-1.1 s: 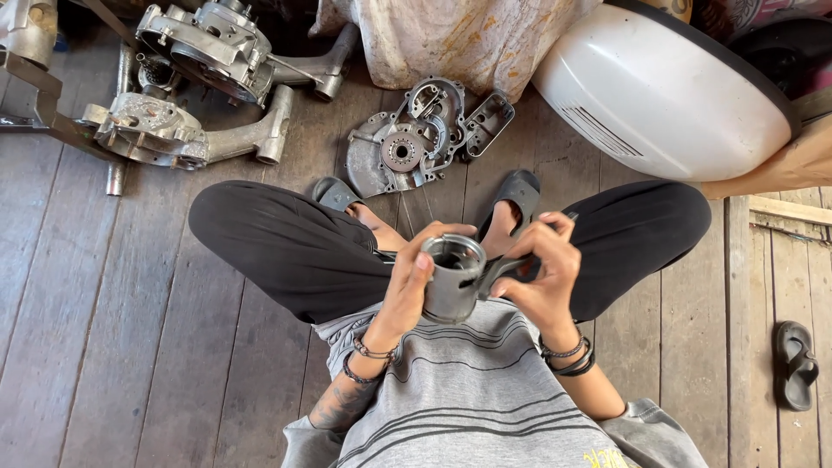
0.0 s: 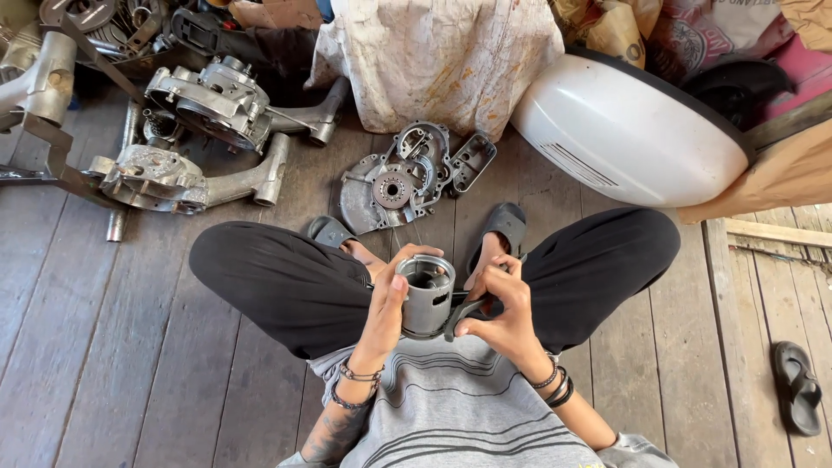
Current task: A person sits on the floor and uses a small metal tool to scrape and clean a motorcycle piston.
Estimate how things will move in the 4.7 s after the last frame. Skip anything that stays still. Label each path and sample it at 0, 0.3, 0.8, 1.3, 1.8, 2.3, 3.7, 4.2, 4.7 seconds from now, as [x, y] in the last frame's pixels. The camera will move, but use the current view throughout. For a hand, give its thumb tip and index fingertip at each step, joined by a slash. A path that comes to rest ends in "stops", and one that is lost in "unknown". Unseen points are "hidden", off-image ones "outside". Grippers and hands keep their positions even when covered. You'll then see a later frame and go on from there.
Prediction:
gray metal piston: [425, 294] [438, 306] [435, 291] [433, 292] [433, 291] [435, 295] [429, 288] [430, 284] [425, 278]
dark curved scraping tool: [469, 307] [491, 291] [488, 294] [493, 280] [487, 295] [489, 295] [474, 297] [487, 277] [481, 286]
left hand: [395, 273]/[443, 260] [416, 282]/[459, 268] [419, 290]/[435, 250] [418, 297]/[434, 246] [420, 301]/[435, 245] [424, 303]/[439, 251] [416, 295]/[432, 251] [416, 290]/[431, 245] [424, 289]/[417, 242]
right hand: [452, 342]/[470, 306] [472, 325]/[490, 290] [458, 331]/[484, 294] [466, 310]/[492, 280] [462, 335]/[482, 295] [465, 331]/[484, 292] [453, 335]/[474, 298] [465, 303]/[489, 276] [449, 321]/[477, 282]

